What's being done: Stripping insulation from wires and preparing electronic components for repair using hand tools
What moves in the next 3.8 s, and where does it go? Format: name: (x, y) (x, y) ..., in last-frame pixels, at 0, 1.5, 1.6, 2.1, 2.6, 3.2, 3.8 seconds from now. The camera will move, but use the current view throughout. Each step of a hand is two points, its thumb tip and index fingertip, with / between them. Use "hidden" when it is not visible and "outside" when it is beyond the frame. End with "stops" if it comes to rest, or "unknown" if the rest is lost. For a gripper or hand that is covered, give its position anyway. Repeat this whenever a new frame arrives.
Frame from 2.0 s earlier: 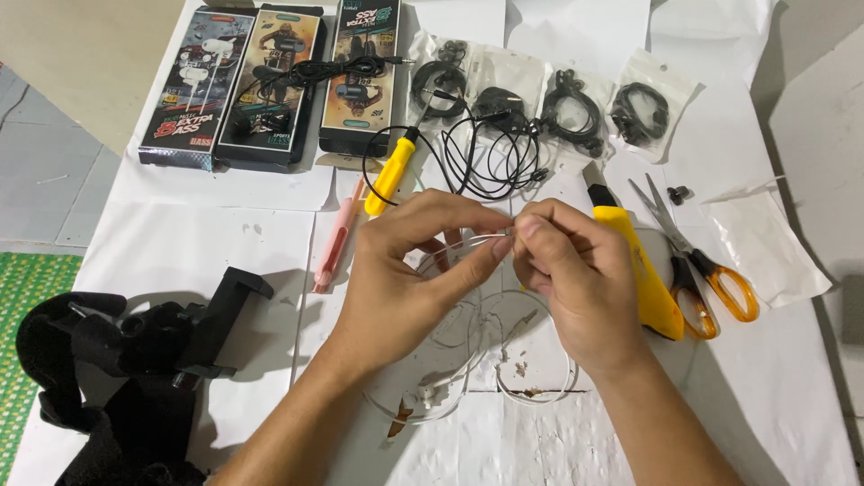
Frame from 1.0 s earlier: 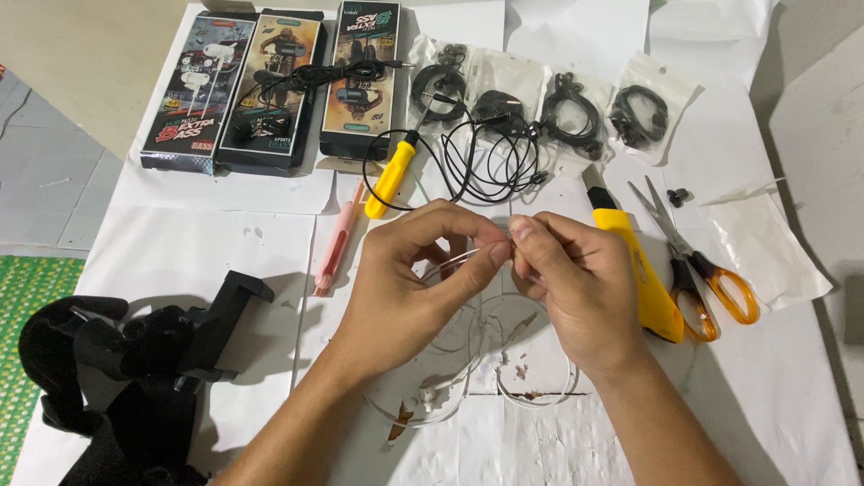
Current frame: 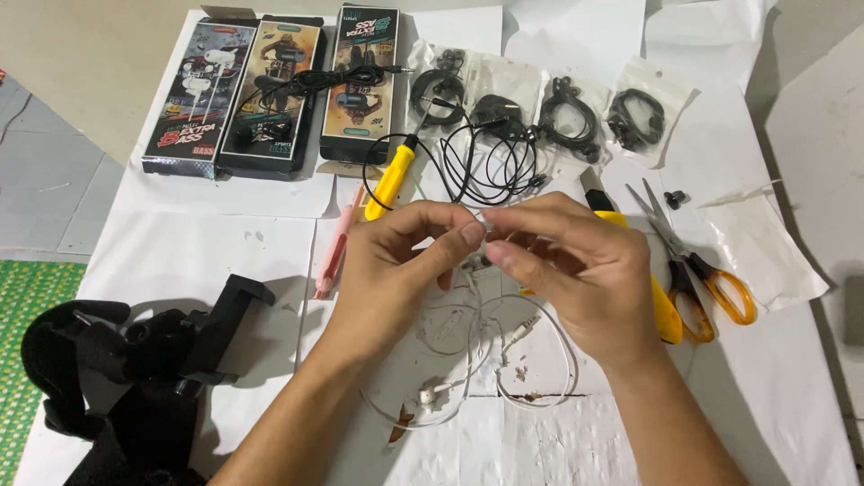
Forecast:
left hand: (476, 232)/(478, 235) (483, 245)/(495, 238) (487, 251)/(496, 244) (493, 252)/(497, 243) (471, 222)/(483, 231) (474, 223)/(478, 227) (496, 246)/(489, 196)
right hand: (493, 252)/(489, 215) (531, 226)/(527, 257) (525, 229)/(524, 258) (517, 228)/(535, 280) (494, 245)/(486, 213) (492, 244)/(496, 238) (508, 244)/(497, 223)

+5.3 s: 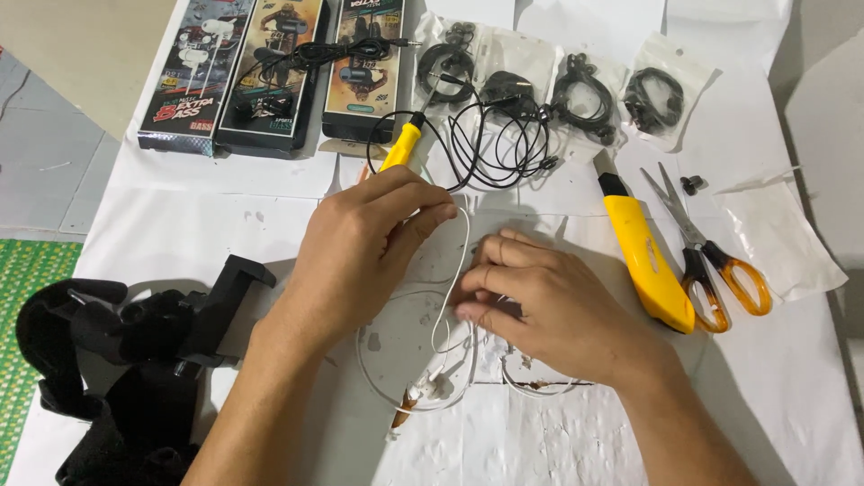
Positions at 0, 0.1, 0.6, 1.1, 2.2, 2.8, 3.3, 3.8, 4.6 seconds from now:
white wired earphones: (448, 305) (450, 305) (479, 306) (482, 311) (482, 310) (490, 306) (489, 307) (487, 309) (493, 315)
left hand: (448, 209)/(451, 203) (448, 211)/(451, 206) (460, 231)/(457, 225) (463, 239)/(462, 234) (498, 243)/(504, 233) (478, 213)/(480, 208) (486, 228)/(488, 215) (490, 231)/(489, 217) (490, 241)/(486, 200)
right hand: (458, 312)/(460, 302) (466, 295)/(474, 292) (536, 224)/(527, 203) (503, 262)/(504, 248) (522, 253)/(511, 223) (512, 242)/(497, 214) (527, 226)/(512, 212) (524, 230)/(510, 218) (512, 235)/(505, 226)

